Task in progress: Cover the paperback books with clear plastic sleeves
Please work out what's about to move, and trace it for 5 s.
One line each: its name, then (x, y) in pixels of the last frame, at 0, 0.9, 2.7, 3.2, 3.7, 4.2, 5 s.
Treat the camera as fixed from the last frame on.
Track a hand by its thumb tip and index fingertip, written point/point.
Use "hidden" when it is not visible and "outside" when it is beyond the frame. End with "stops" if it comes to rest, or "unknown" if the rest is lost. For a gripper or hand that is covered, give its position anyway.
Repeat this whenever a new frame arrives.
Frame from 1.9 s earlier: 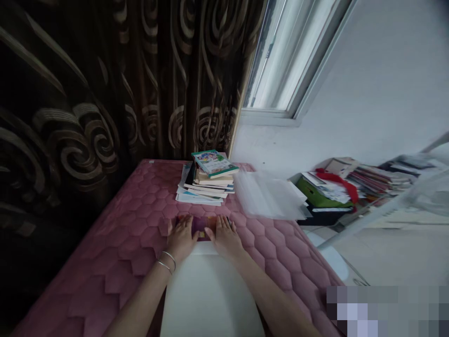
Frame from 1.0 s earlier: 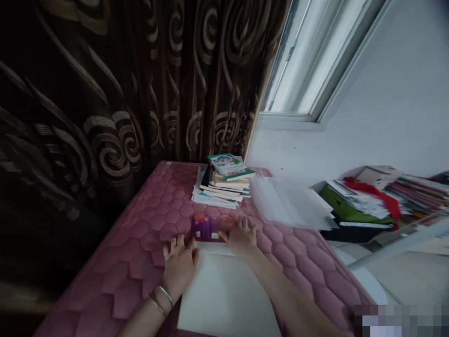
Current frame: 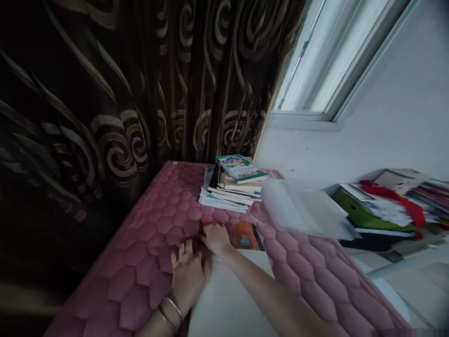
left hand: (203, 256)/(202, 253) (202, 256)/(200, 242) (279, 278)/(258, 253) (266, 272)/(250, 250) (214, 242)/(212, 242) (224, 240)/(226, 225) (208, 234)/(202, 218)
right hand: (197, 234)/(205, 234) (255, 244)/(258, 247) (254, 226)/(258, 230) (256, 243)/(253, 238) (255, 243)/(252, 237) (221, 231)/(220, 220) (241, 233)/(248, 224)

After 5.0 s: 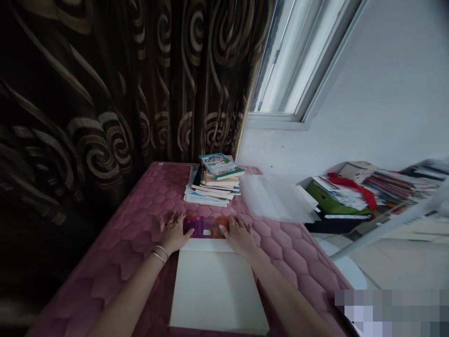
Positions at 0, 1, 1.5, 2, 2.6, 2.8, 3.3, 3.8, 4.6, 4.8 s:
orange and purple paperback book: (213, 261) (214, 262) (218, 246) (220, 242) (200, 240) (197, 243) (196, 241) (204, 238) (207, 237) (210, 238)
left hand: (191, 229)/(186, 215) (229, 328)/(230, 302) (179, 259)/(192, 258) (173, 240)/(180, 232) (176, 232)/(176, 231) (174, 229)/(175, 230) (183, 231)/(177, 226) (202, 227)/(201, 217) (180, 233)/(183, 227) (190, 237)/(190, 228)
right hand: (221, 225)/(229, 217) (211, 222)/(217, 220) (239, 230)/(246, 233) (248, 236)/(251, 239) (204, 253)/(198, 237) (191, 272)/(188, 248) (195, 259)/(191, 241) (218, 233)/(201, 224) (224, 233)/(220, 237) (227, 234)/(225, 240)

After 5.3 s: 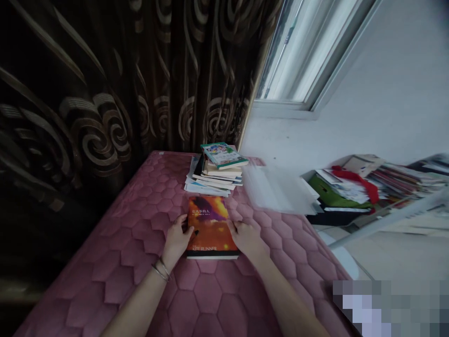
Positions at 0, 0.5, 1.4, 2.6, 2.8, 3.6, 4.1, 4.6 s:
left hand: (191, 227)/(189, 215) (188, 228)/(189, 218) (192, 230)/(191, 218) (192, 233)/(195, 220) (213, 253)/(222, 242) (204, 214)/(205, 201) (202, 231)/(203, 215) (196, 238)/(193, 221)
right hand: (230, 221)/(231, 230) (230, 224)/(229, 232) (230, 224)/(226, 231) (230, 225)/(226, 230) (230, 225)/(225, 229) (205, 210)/(208, 201) (207, 221)/(210, 209) (231, 239)/(225, 223)

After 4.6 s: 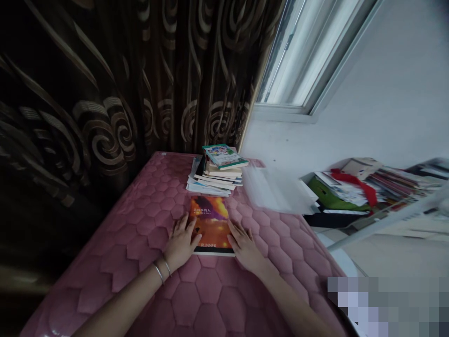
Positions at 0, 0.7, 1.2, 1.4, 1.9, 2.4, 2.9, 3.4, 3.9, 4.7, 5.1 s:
left hand: (198, 235)/(195, 219) (193, 245)/(197, 225) (191, 243)/(195, 229) (190, 244)/(195, 229) (200, 243)/(207, 240) (193, 243)/(191, 241) (190, 245)/(189, 241) (190, 245)/(188, 241) (205, 245)/(211, 245) (192, 243)/(192, 243) (192, 244)/(195, 239)
right hand: (231, 236)/(226, 222) (233, 248)/(228, 227) (232, 246)/(227, 229) (232, 246)/(227, 230) (207, 247)/(206, 239) (226, 243)/(224, 242) (235, 244)/(228, 241) (234, 244)/(229, 241) (213, 245)/(213, 243) (234, 246)/(222, 244) (222, 199)/(217, 195)

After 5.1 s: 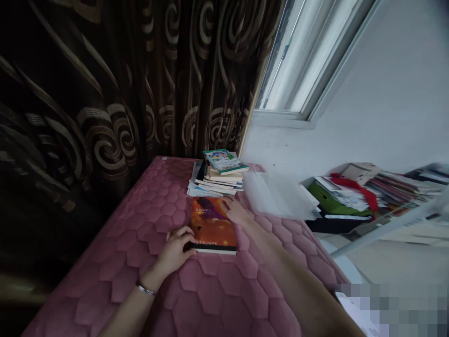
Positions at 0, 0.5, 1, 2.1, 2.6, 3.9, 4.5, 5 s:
left hand: (193, 250)/(196, 245) (177, 235)/(181, 229) (183, 208)/(187, 206) (190, 239)/(186, 219) (188, 236)/(186, 221) (189, 234)/(191, 234) (183, 235)/(188, 233) (183, 235)/(186, 222)
right hand: (222, 203)/(218, 199) (230, 208)/(228, 208) (242, 225)/(239, 229) unknown

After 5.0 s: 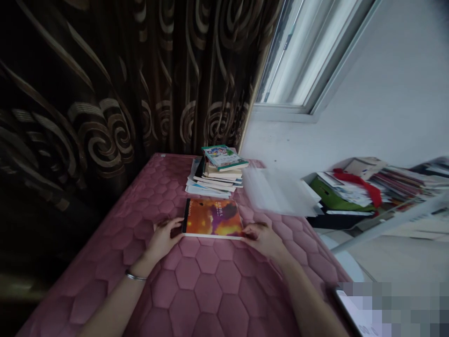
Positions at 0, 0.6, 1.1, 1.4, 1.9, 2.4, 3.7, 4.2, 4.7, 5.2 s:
left hand: (181, 233)/(184, 220) (181, 233)/(182, 221) (200, 237)/(197, 221) (201, 234)/(202, 226) (183, 233)/(182, 219) (178, 234)/(180, 221) (190, 210)/(192, 201) (194, 225)/(195, 211) (191, 240)/(194, 230) (190, 242)/(194, 234)
right hand: (242, 236)/(243, 235) (247, 238)/(245, 239) (210, 238)/(210, 228) (214, 234)/(210, 230) (237, 236)/(234, 228) (245, 213)/(241, 214) unknown

